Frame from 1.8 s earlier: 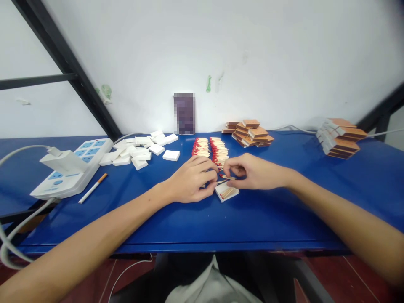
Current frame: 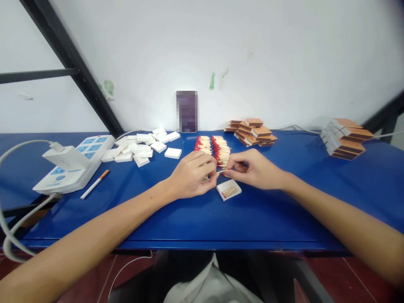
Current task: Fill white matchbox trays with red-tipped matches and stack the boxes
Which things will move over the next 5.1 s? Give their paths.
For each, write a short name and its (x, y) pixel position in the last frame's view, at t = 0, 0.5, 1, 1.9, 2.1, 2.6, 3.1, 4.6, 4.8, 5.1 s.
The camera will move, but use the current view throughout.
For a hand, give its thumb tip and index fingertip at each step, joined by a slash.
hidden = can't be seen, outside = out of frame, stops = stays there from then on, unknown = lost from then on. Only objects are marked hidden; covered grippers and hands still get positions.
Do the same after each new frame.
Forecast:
few red-tipped matches: (221, 172) (223, 168) (232, 178) (229, 189) (230, 192) hidden hidden hidden hidden hidden
few red-tipped matches: hidden hidden (227, 175) (227, 175) (227, 175) (229, 176) (237, 175) (227, 188) stops
left hand: (216, 173)/(212, 177) (220, 174)/(217, 173) (224, 195)/(218, 179) (226, 198)/(221, 184) (225, 198)/(222, 183) (224, 200)/(222, 185) (223, 199)/(222, 186) (224, 196)/(219, 182) stops
right hand: (225, 173)/(232, 176) (223, 170)/(225, 170) (231, 177)/(233, 174) (231, 195)/(229, 198) (230, 182)/(237, 186) (235, 179)/(235, 178) (244, 179)/(247, 180) (235, 191)/(236, 192) (234, 190)/(239, 192) (229, 190)/(230, 193)

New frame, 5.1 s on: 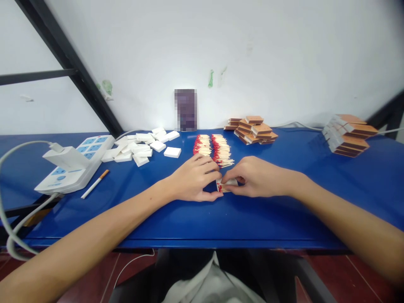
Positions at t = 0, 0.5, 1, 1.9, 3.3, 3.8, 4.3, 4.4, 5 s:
right hand: (229, 188)/(230, 192) (230, 186)/(235, 189) (233, 164)/(232, 164) (232, 167)/(230, 168) (230, 169)/(232, 169) (229, 170)/(229, 170) (232, 166)/(232, 166) stops

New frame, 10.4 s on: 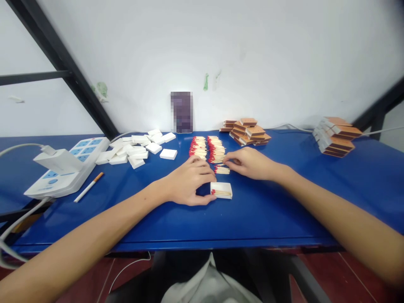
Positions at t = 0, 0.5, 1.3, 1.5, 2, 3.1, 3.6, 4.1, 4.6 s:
right hand: (227, 164)/(226, 167) (227, 166)/(230, 170) (231, 170)/(228, 168) (233, 170)/(228, 169) (229, 168)/(226, 169) (226, 168)/(222, 171) (221, 175)/(223, 173) stops

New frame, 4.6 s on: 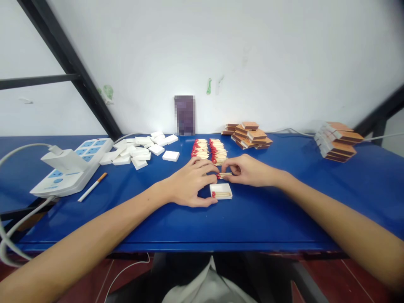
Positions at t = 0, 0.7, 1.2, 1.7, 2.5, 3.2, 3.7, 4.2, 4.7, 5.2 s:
small bunch of red-tipped matches: (225, 176) (226, 177) (229, 177) (229, 177) (228, 178) (227, 179) (227, 176) (227, 175) (224, 183) (222, 188)
right hand: (224, 179)/(226, 178) (226, 180)/(226, 180) (231, 182)/(230, 180) (233, 181)/(232, 182) (229, 179)/(228, 181) (227, 180)/(229, 182) (228, 176)/(228, 179) (228, 175)/(228, 179) (226, 187)/(225, 189) (221, 194)/(219, 195)

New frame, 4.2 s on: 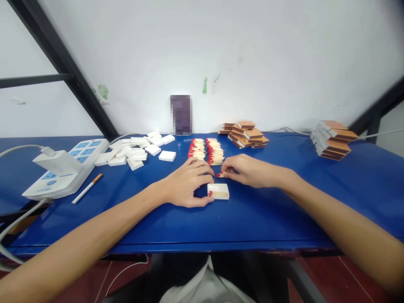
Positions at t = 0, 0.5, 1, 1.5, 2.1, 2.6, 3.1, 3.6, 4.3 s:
small bunch of red-tipped matches: (223, 175) (220, 183) (218, 187) (218, 192) (218, 192) (218, 192) (219, 190) (219, 185) (217, 187)
single red-tipped match: hidden hidden hidden (223, 178) (223, 178) (223, 178) (223, 178) (230, 180) (218, 184)
right hand: (225, 175)/(225, 179) (222, 186)/(221, 189) (217, 194)/(214, 195) (225, 183)/(225, 185) (224, 191)/(231, 190) (225, 186)/(235, 185) (234, 185)/(230, 179) (234, 183)/(234, 184) (229, 187)/(229, 187)

